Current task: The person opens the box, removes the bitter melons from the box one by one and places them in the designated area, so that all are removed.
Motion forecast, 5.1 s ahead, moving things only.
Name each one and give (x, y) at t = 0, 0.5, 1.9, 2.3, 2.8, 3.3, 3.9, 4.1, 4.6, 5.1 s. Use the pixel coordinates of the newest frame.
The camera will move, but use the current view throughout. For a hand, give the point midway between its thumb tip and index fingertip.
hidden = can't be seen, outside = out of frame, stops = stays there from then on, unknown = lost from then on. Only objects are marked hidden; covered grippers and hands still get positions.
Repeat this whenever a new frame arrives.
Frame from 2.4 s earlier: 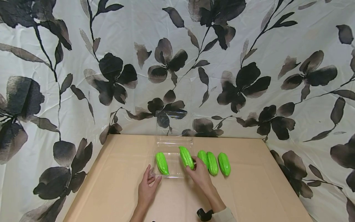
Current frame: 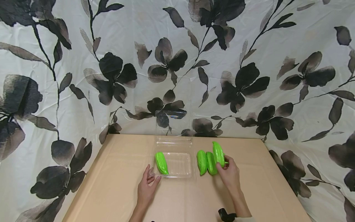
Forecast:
green bitter melon: (219, 154) (227, 155) (234, 159) (232, 161) (232, 161) (232, 159) (234, 160) stops
right hand: (221, 160) (229, 160) (237, 165) (235, 166) (235, 167) (235, 165) (238, 166) (238, 166) (238, 168) (238, 170)

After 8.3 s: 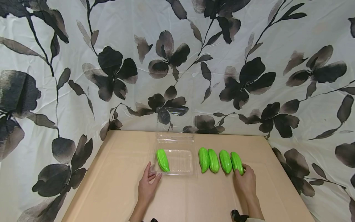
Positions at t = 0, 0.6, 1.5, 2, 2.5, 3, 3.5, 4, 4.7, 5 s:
right hand: (241, 168) (241, 168) (240, 164) (238, 162) (236, 162) (234, 163) (233, 164) (232, 162) (228, 159) (226, 159)

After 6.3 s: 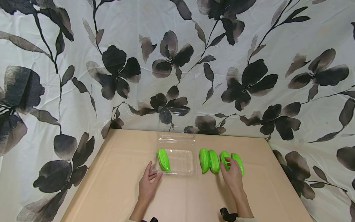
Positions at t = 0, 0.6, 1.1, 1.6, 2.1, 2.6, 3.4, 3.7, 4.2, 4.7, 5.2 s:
right hand: (223, 161) (221, 160) (217, 158) (209, 157) (198, 157) (190, 157) (181, 159) (178, 160) (175, 160) (174, 161) (169, 162)

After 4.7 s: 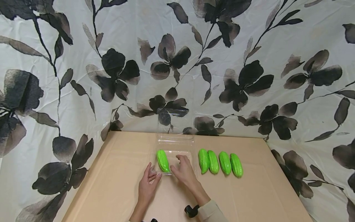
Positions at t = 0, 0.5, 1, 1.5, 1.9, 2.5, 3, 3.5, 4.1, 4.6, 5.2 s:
right hand: (173, 162) (168, 163) (165, 164) (163, 164) (162, 163) (163, 162) (163, 162) (164, 162) stops

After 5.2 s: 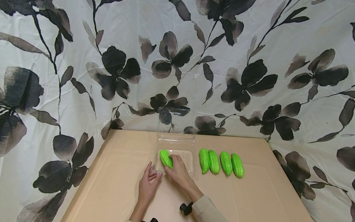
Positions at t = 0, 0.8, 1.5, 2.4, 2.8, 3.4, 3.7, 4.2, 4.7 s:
green bitter melon: (166, 158) (167, 158) (170, 158) (174, 157) (176, 157) (178, 157) (180, 158) stops
right hand: (167, 163) (167, 162) (171, 161) (175, 161) (177, 161) (179, 161) stops

